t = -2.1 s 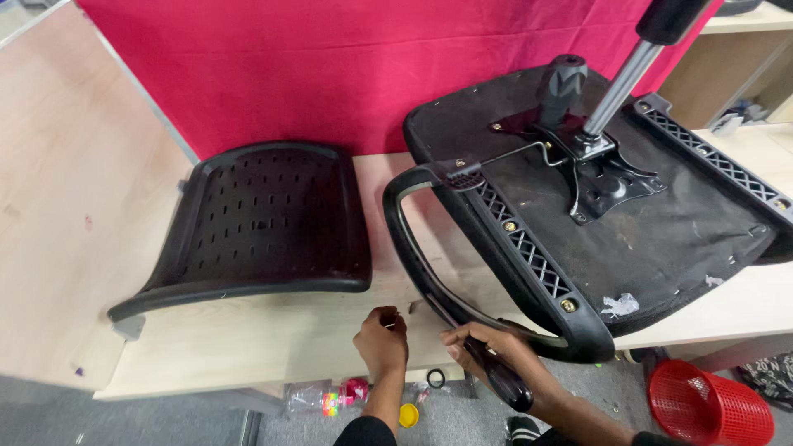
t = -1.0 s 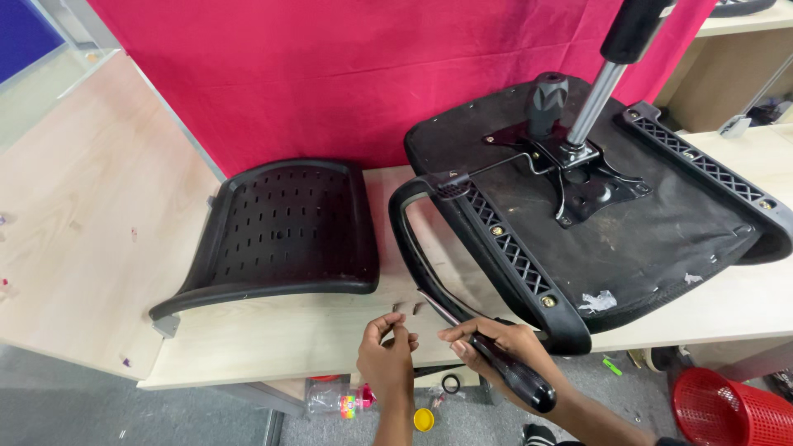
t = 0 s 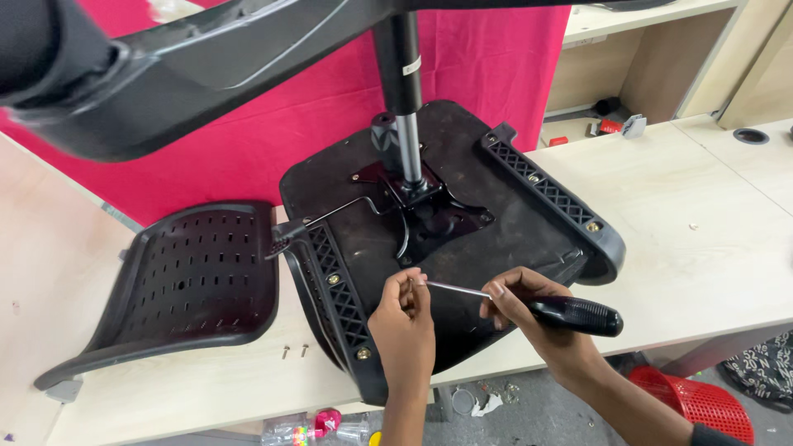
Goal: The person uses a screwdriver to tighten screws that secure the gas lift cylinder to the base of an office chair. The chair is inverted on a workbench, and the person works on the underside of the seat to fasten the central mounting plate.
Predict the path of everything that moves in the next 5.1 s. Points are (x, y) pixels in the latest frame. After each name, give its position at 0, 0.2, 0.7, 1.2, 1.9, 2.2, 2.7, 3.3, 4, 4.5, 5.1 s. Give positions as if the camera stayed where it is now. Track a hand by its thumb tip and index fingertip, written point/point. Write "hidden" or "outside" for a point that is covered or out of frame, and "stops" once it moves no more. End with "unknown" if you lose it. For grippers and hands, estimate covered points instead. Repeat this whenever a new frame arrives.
black-handled screwdriver: (527, 305) (541, 278) (542, 264) (529, 263) (528, 260) (530, 257) (525, 285) (529, 288) (532, 292) (537, 284) (536, 274)
black office chair with wheeled base: (421, 201) (421, 201) (421, 201) (421, 201) (427, 217) (426, 225) (426, 218) stops
left hand: (420, 279)/(421, 273) (423, 272)/(409, 256) (431, 270)/(408, 260) (414, 270)/(399, 257) (369, 305)/(354, 322) (381, 318)/(365, 321) (389, 309)/(379, 315) (375, 309)/(359, 324) (373, 310)/(356, 320) (358, 319)/(348, 327) (359, 314)/(347, 328)
right hand: (496, 290)/(488, 300) (514, 267)/(509, 269) (521, 252)/(508, 250) (508, 253)/(507, 253) (505, 253)/(508, 251) (506, 252)/(509, 247) (497, 281)/(494, 274) (506, 274)/(497, 265) (512, 268)/(502, 280) (518, 261)/(509, 274) (518, 252)/(506, 266)

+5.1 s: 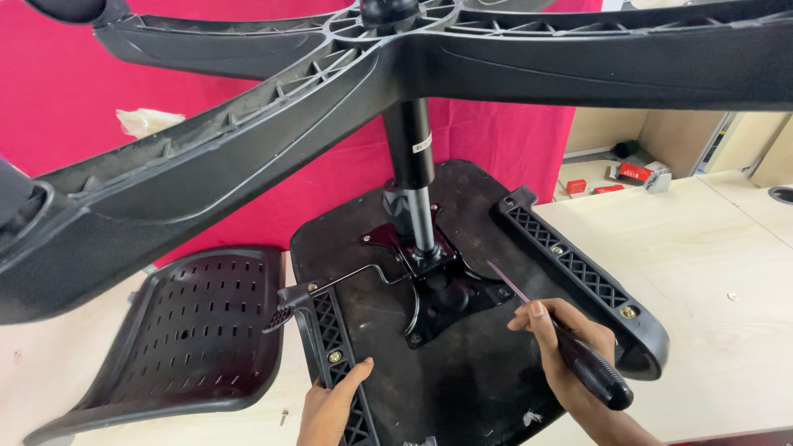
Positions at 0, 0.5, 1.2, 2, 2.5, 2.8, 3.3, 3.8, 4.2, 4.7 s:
black-handled screwdriver: (555, 330) (524, 280) (508, 228) (496, 202) (501, 189) (528, 230) (525, 264) (485, 288) (431, 256) (414, 223)
black office chair with wheeled base: (431, 265) (435, 265) (425, 247) stops
left hand: (367, 364)/(356, 376) (368, 360)/(291, 370) (364, 368)/(303, 350) (357, 353)/(306, 343) (379, 268)/(367, 257) (375, 270)/(371, 261) (372, 268)/(372, 260) (372, 270)/(373, 263) (372, 269)/(372, 265) (372, 262)/(364, 261)
right hand: (534, 307)/(521, 318) (504, 280)/(517, 278) (498, 225)/(492, 218) (488, 206)/(486, 198) (487, 187)/(483, 188) (525, 232)/(539, 225) (516, 272)/(547, 259) (478, 297)/(503, 281) (421, 267)/(431, 250) (406, 230)/(423, 209)

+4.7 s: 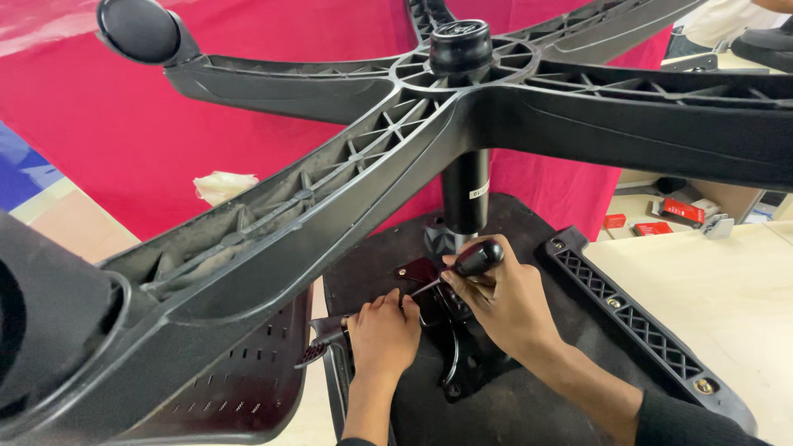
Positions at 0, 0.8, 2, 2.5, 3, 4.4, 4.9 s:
black-handled screwdriver: (458, 269) (412, 250) (411, 241) (417, 250) (415, 249) (415, 249) (411, 255)
left hand: (407, 299)/(398, 296) (405, 285)/(404, 273) (389, 286)/(392, 265) (389, 293)/(391, 266) (390, 295)/(398, 267) (382, 288)/(376, 265) (385, 285)/(379, 267)
right hand: (450, 275)/(469, 254) (406, 264)/(409, 226) (410, 240)/(434, 194) (427, 242)/(444, 192) (427, 243)/(443, 190) (417, 222)/(435, 182) (417, 229)/(433, 194)

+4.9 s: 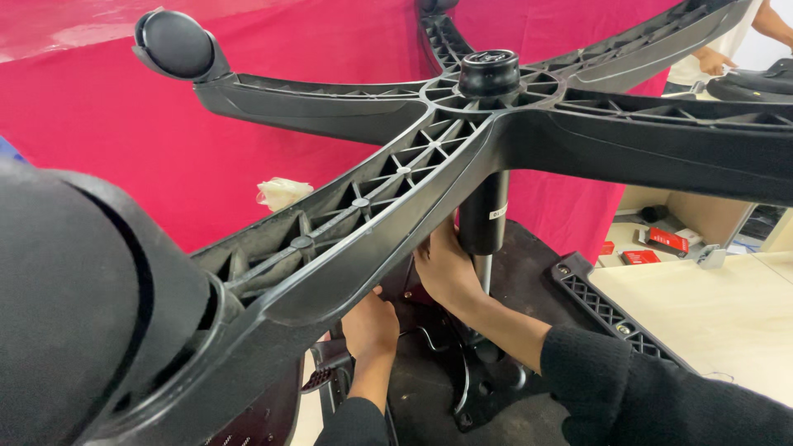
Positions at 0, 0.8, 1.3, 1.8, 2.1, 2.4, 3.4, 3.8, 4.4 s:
left hand: (382, 303)/(375, 284) (381, 304)/(379, 289) (383, 306)/(378, 289) (381, 303)/(372, 293) (385, 307)/(380, 289) (397, 313)/(402, 283) (400, 301)/(402, 285) (401, 302)/(401, 286) (397, 302)/(395, 284)
right hand: (416, 246)/(432, 212) (415, 242)/(425, 222) (413, 243)/(423, 225) (436, 244)/(437, 242) (417, 238)/(417, 238) (423, 230)/(427, 237) (403, 227)/(404, 226) (410, 230)/(410, 233) (408, 234)/(413, 233)

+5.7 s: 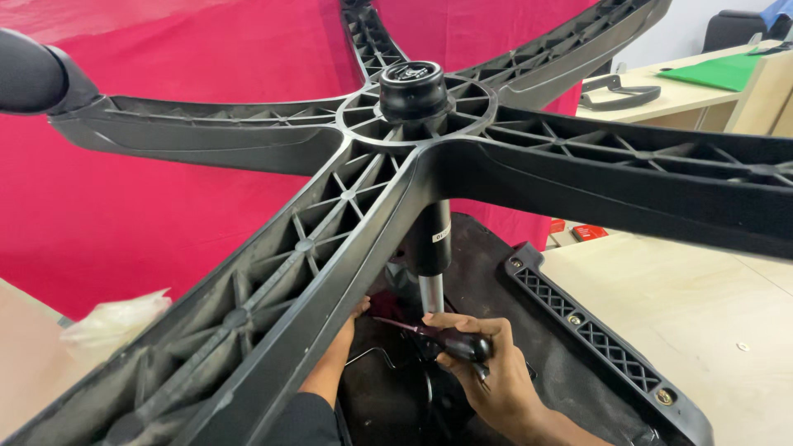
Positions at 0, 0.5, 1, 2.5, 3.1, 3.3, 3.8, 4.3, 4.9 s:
black-handled screwdriver: (440, 336) (423, 350) (426, 352) (386, 274) (384, 270) (384, 268) (372, 255) hidden hidden
left hand: (359, 290)/(365, 291) (363, 307)/(357, 309) (360, 298)/(362, 299) (342, 315)/(356, 285) (347, 315)/(361, 288) (347, 314)/(361, 289) (360, 303)/(367, 286) (352, 308)/(365, 295) (359, 299)/(363, 287)
right hand: (440, 352)/(466, 327) (435, 378)/(435, 342) (438, 377)/(440, 347) (371, 292)/(386, 258) (368, 286)/(385, 255) (367, 284)/(383, 255) (368, 270)/(373, 223) (355, 269)/(362, 244) (361, 260)/(367, 257)

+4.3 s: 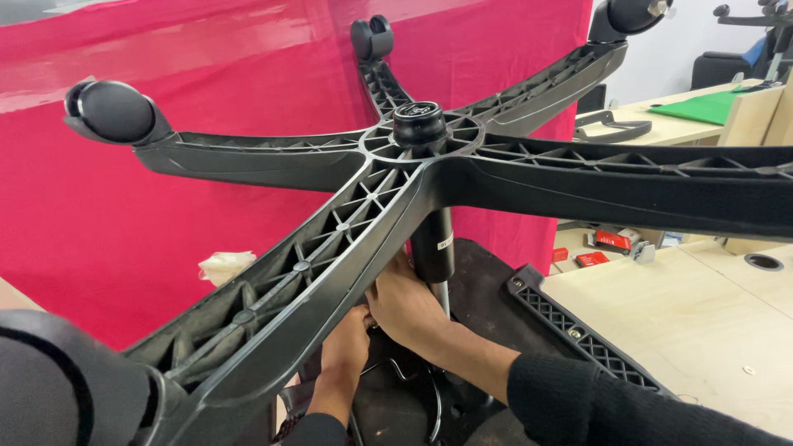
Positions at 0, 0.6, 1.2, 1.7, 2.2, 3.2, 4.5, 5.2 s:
black-handled screwdriver: hidden hidden hidden (384, 276) (369, 280) (369, 277) (371, 275) (456, 360)
left hand: (363, 323)/(375, 311) (370, 314)/(373, 303) (367, 312)/(374, 302) (380, 313)/(377, 308) (371, 311)/(375, 314) (373, 307)/(379, 304) (371, 306)/(375, 302) (378, 320)/(377, 317)
right hand: (368, 284)/(374, 261) (374, 275)/(379, 272) (364, 292)/(385, 259) (380, 285)/(381, 251) (357, 294)/(368, 264) (358, 286)/(373, 276) (381, 286)/(360, 259) (490, 383)/(485, 363)

